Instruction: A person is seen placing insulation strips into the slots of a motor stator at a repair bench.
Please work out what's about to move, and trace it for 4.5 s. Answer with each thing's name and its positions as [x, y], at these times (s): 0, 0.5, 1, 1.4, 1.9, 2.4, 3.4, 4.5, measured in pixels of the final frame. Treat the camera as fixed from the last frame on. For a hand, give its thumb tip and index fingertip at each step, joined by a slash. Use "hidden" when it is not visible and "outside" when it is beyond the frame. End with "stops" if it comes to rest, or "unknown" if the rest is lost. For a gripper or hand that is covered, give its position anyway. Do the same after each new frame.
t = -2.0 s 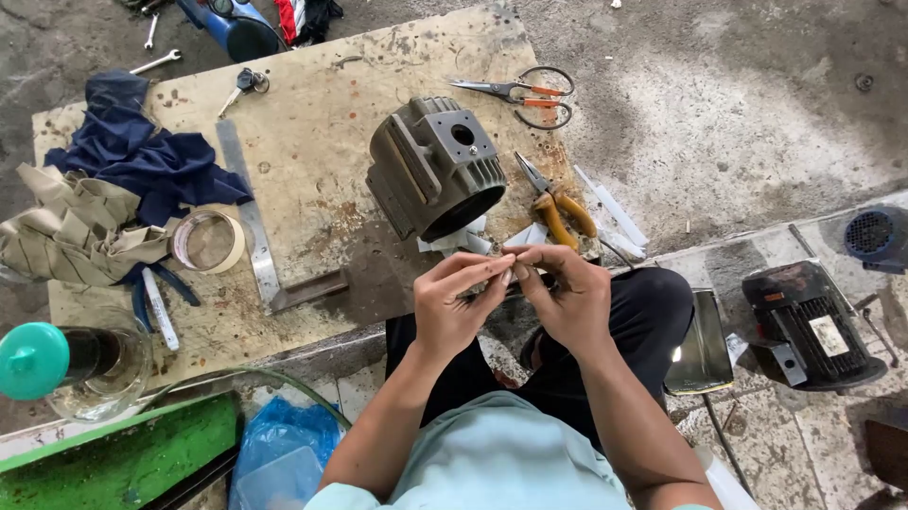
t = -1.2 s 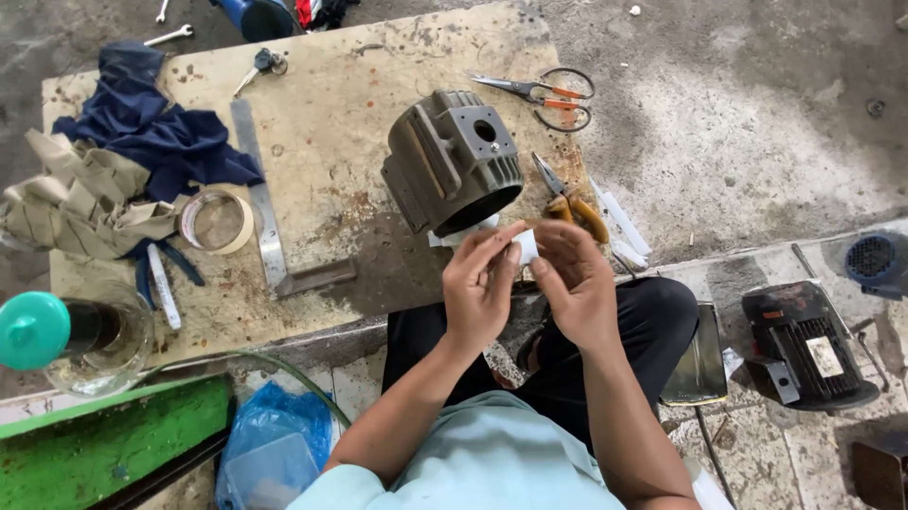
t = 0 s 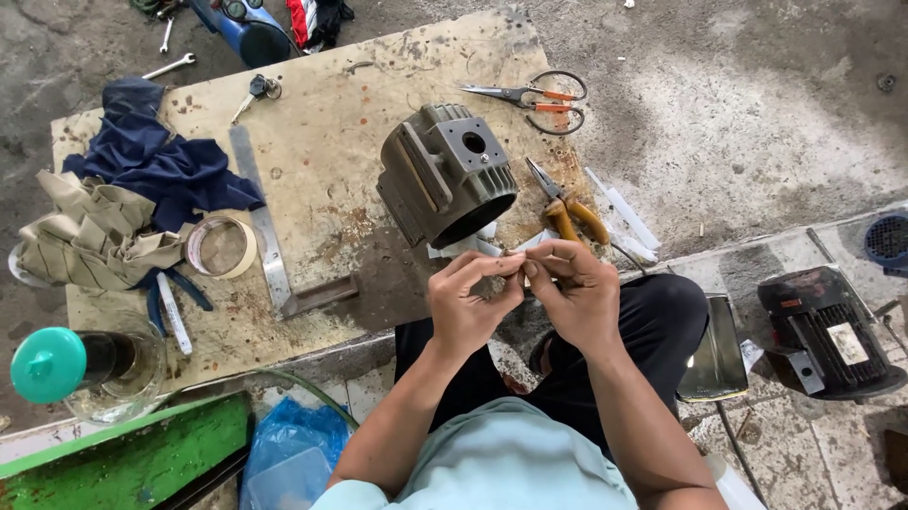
grey metal motor stator housing: [447, 174] [447, 174] [447, 174] [447, 174] [456, 170] [466, 170] [466, 168] [459, 172]
small white insulation strip: [524, 269] [507, 253] [497, 264] [484, 264] hidden hidden hidden hidden
left hand: [524, 270]/[523, 256] [503, 266]/[491, 235] [499, 267]/[494, 250] [481, 272]/[472, 257] [457, 233]/[418, 134] [477, 227]/[436, 140] [464, 230]/[437, 133] [462, 231]/[430, 171]
right hand: [532, 261]/[532, 251] [518, 260]/[519, 226] [503, 273]/[497, 257] [479, 278]/[482, 260] [481, 214]/[481, 215] [490, 205]/[491, 200] [476, 210]/[487, 210] [553, 226]/[552, 217]

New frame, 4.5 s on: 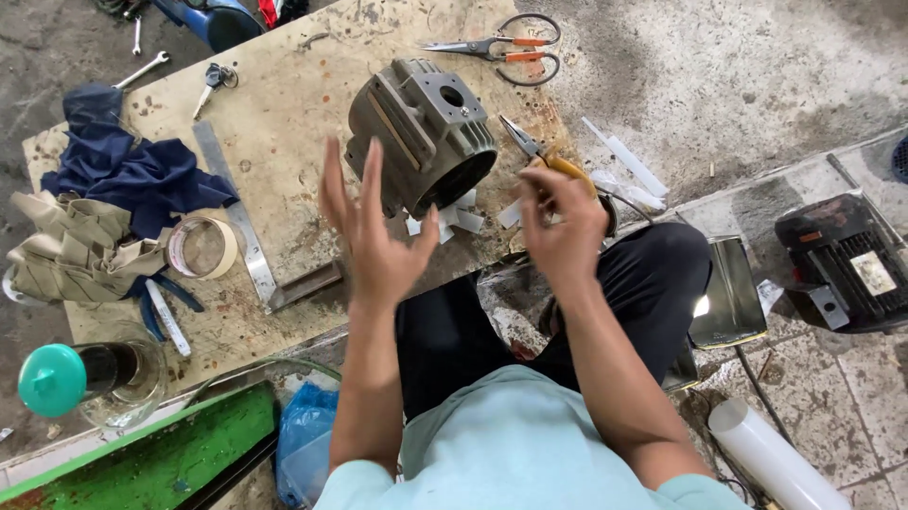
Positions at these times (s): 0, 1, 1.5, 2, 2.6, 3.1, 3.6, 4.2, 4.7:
yellow-handled needle-nose pliers: [545, 160] [603, 155] [564, 198] [547, 225] [546, 235] [540, 244] [546, 237] [529, 242] [533, 241]
small white insulation strip: [511, 214] [536, 193] [489, 210] [492, 234] [496, 221] [497, 226] [496, 219] [486, 216] [486, 216]
left hand: [429, 200]/[377, 139] [545, 201]/[535, 170] [478, 214]/[482, 199] [482, 230]/[492, 217] [495, 228]/[501, 219] [494, 219]/[500, 214] [499, 222]/[496, 214] [494, 224]/[483, 203] [489, 227]/[483, 207]
right hand: [524, 184]/[521, 174] [575, 169]/[607, 133] [536, 190]/[538, 180] [504, 216]/[522, 246] [505, 213]/[511, 231] [512, 221]/[508, 227] [503, 216]/[504, 221] [514, 262]/[501, 229] [520, 245]/[513, 222]

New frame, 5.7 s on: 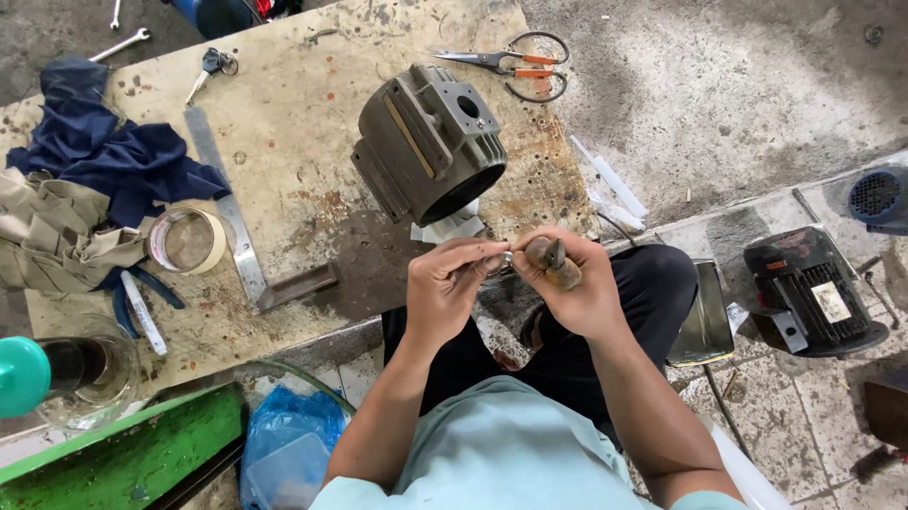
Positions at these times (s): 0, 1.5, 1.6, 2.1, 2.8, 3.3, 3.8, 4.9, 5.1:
yellow-handled needle-nose pliers: [553, 261] [564, 272] [564, 279] [566, 278] [548, 273] [560, 260] [585, 250] [554, 198] [554, 198]
small white insulation strip: [508, 256] [528, 251] [531, 252] [537, 250] [520, 240] [512, 236] [522, 242] [507, 251] [515, 249]
left hand: [496, 254]/[503, 242] [525, 246]/[527, 248] [531, 250]/[528, 248] [533, 242]/[538, 249] [518, 242]/[513, 227] [511, 242]/[503, 226] [517, 246]/[503, 217] [510, 250]/[508, 237] [513, 250]/[514, 237]
right hand: [512, 249]/[526, 267] [526, 251]/[533, 246] [532, 248]/[536, 253] [541, 258]/[542, 251] [534, 286]/[524, 241] [530, 261]/[526, 256] [545, 225]/[570, 267] [525, 242]/[518, 241] [522, 242]/[523, 234]

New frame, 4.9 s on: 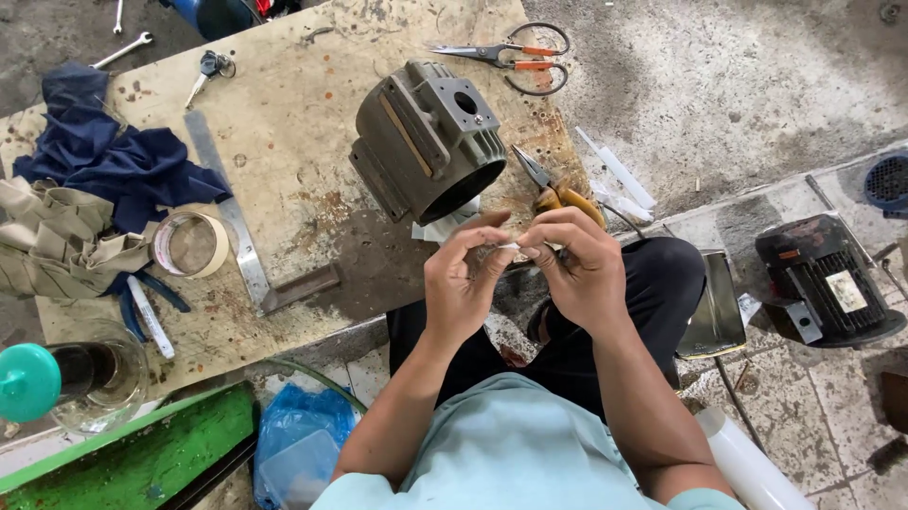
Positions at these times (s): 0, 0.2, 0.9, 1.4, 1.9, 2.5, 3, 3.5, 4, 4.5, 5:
small white insulation strip: [508, 246] [515, 245] [540, 229] [516, 221] [510, 225] [508, 228] [494, 229] [499, 233] [484, 244] hidden hidden
left hand: [511, 246]/[509, 232] [514, 245]/[515, 232] [526, 236]/[536, 228] [511, 226]/[512, 217] [495, 229]/[488, 206] [506, 238]/[506, 226] [490, 245]/[473, 215] [502, 243]/[496, 221] [483, 246]/[478, 235] [436, 207]/[339, 141] [439, 205]/[366, 145]
right hand: [526, 237]/[519, 237] [523, 237]/[524, 229] [538, 226]/[527, 214] [528, 221]/[512, 205] [519, 215]/[512, 205] [519, 221]/[511, 216] [507, 234]/[510, 201] [499, 251]/[497, 234] [481, 257]/[483, 235] [465, 185]/[468, 182] [472, 184]/[479, 186]

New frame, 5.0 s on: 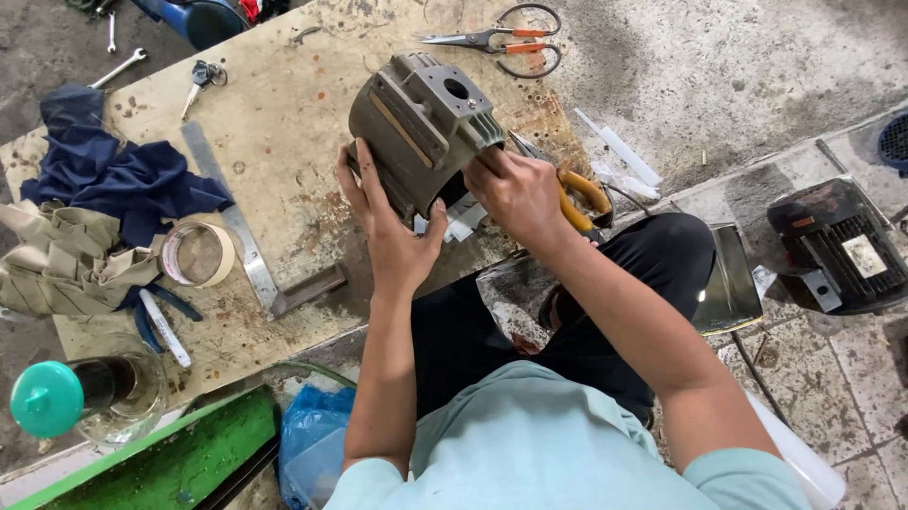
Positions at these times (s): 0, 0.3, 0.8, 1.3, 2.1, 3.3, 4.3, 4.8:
small white insulation strip: hidden hidden hidden hidden hidden [497, 199] [505, 229] [506, 220]
left hand: [435, 197]/[357, 141] [437, 196]/[360, 143] [439, 195]/[362, 141] [439, 195]/[365, 136] [438, 196]/[367, 132] [448, 225]/[431, 207] [496, 225]/[501, 214] [500, 220]/[503, 206]
right hand: [467, 173]/[474, 175] [467, 164]/[472, 172] [460, 176]/[468, 165] [461, 173]/[467, 176] [464, 175]/[465, 161] [523, 187]/[515, 191] [510, 227]/[508, 222] [520, 206]/[510, 206]

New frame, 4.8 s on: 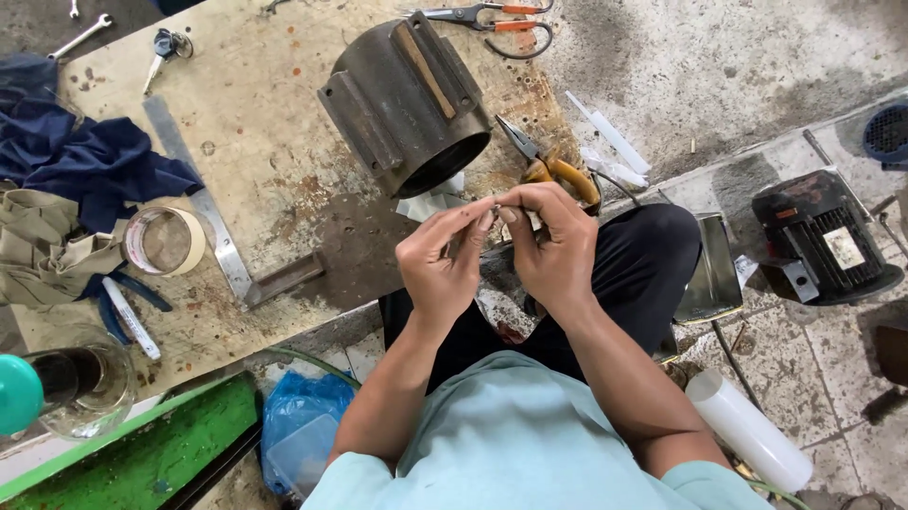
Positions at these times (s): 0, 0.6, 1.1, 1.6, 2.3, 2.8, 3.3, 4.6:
yellow-handled needle-nose pliers: [545, 164] [545, 164] [538, 166] [544, 209] [516, 234] [517, 232] [550, 181] [544, 215]
small white insulation strip: [495, 211] [485, 212] [467, 203] [473, 203] [473, 201] [474, 198] [475, 213] [493, 212]
left hand: [489, 212]/[492, 197] [477, 207]/[482, 207] [463, 204]/[462, 190] [470, 209]/[466, 187] [473, 207]/[463, 190] [478, 202]/[468, 184] [474, 211]/[476, 193] [486, 218]/[488, 204]
right hand: [510, 197]/[500, 196] [497, 210]/[495, 211] [500, 188]/[536, 136] [510, 238]/[521, 176] [504, 247]/[491, 197] [492, 242]/[482, 206] [504, 211]/[523, 155] [499, 202]/[514, 226]

